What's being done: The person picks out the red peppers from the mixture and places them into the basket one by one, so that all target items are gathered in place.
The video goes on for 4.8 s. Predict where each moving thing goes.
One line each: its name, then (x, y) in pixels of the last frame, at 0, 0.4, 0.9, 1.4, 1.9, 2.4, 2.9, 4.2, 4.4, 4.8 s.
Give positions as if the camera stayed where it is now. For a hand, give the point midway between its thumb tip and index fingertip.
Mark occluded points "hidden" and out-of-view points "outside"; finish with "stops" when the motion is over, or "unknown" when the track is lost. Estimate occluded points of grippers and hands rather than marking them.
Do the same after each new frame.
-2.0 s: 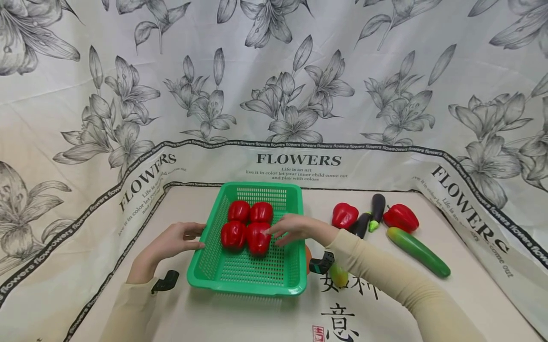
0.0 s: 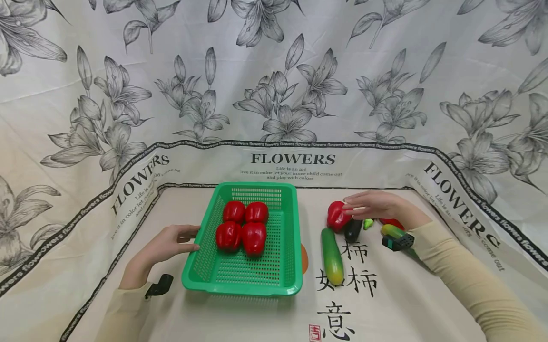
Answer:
right hand: (354, 201) (372, 200) (393, 203) (414, 203) (414, 210) (411, 211) (401, 220) (397, 212) (399, 211) (404, 210)

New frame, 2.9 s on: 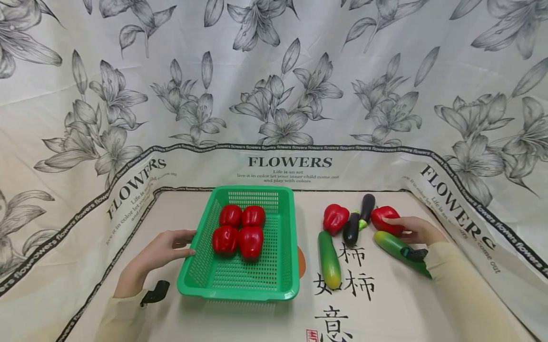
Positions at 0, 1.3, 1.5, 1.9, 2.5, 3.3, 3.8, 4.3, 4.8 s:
red bell pepper: (388, 220) (384, 219) (385, 219) (389, 220) (392, 219) (383, 223) (374, 228) (361, 232) (342, 231)
right hand: (398, 223) (394, 214) (396, 214) (400, 213) (404, 212) (392, 216) (382, 220) (370, 222) (353, 222)

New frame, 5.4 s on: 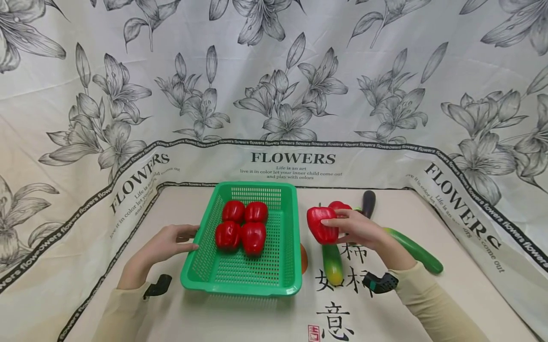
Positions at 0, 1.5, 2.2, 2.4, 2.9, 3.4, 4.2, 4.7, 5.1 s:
red bell pepper: (323, 225) (270, 225) (252, 233) (246, 235) (231, 241) (226, 252) (224, 264) stops
right hand: (333, 217) (281, 217) (264, 223) (258, 226) (245, 235) (237, 247) (234, 260) (236, 264) (238, 267)

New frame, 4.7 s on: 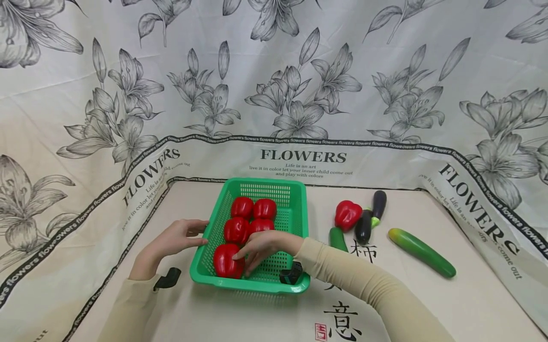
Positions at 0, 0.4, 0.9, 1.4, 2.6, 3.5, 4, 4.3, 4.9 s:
right hand: (245, 260) (247, 263) (247, 262) (254, 252) (303, 212) (350, 198) (366, 198) (367, 199) (357, 203)

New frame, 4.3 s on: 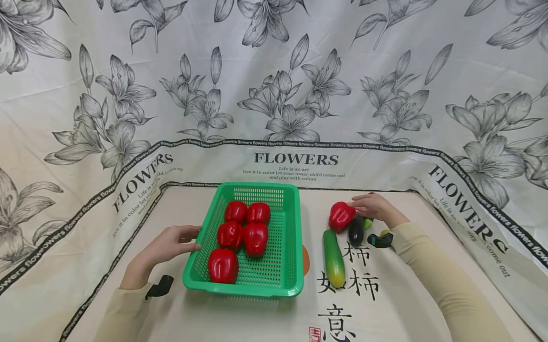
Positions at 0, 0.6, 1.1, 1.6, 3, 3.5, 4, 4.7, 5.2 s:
red bell pepper: (341, 217) (338, 217) (333, 216) (331, 216) (338, 210) (338, 207) (329, 208) (315, 210) (304, 212)
right hand: (359, 201) (350, 206) (343, 206) (343, 209) (349, 201) (346, 198) (338, 199) (323, 202) (312, 202)

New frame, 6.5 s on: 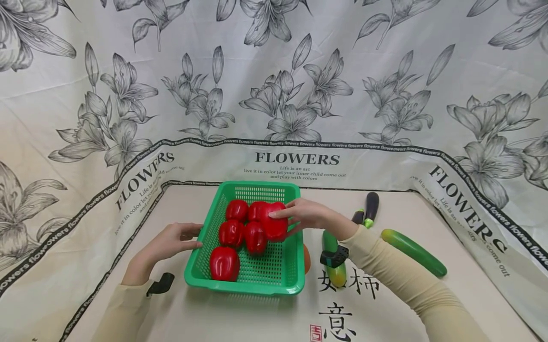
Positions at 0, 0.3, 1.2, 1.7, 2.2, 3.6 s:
red bell pepper: (274, 221) (265, 228) (248, 244) (249, 257) (251, 263) (254, 266)
right hand: (281, 216) (274, 222) (258, 239) (258, 248) (264, 258) unknown

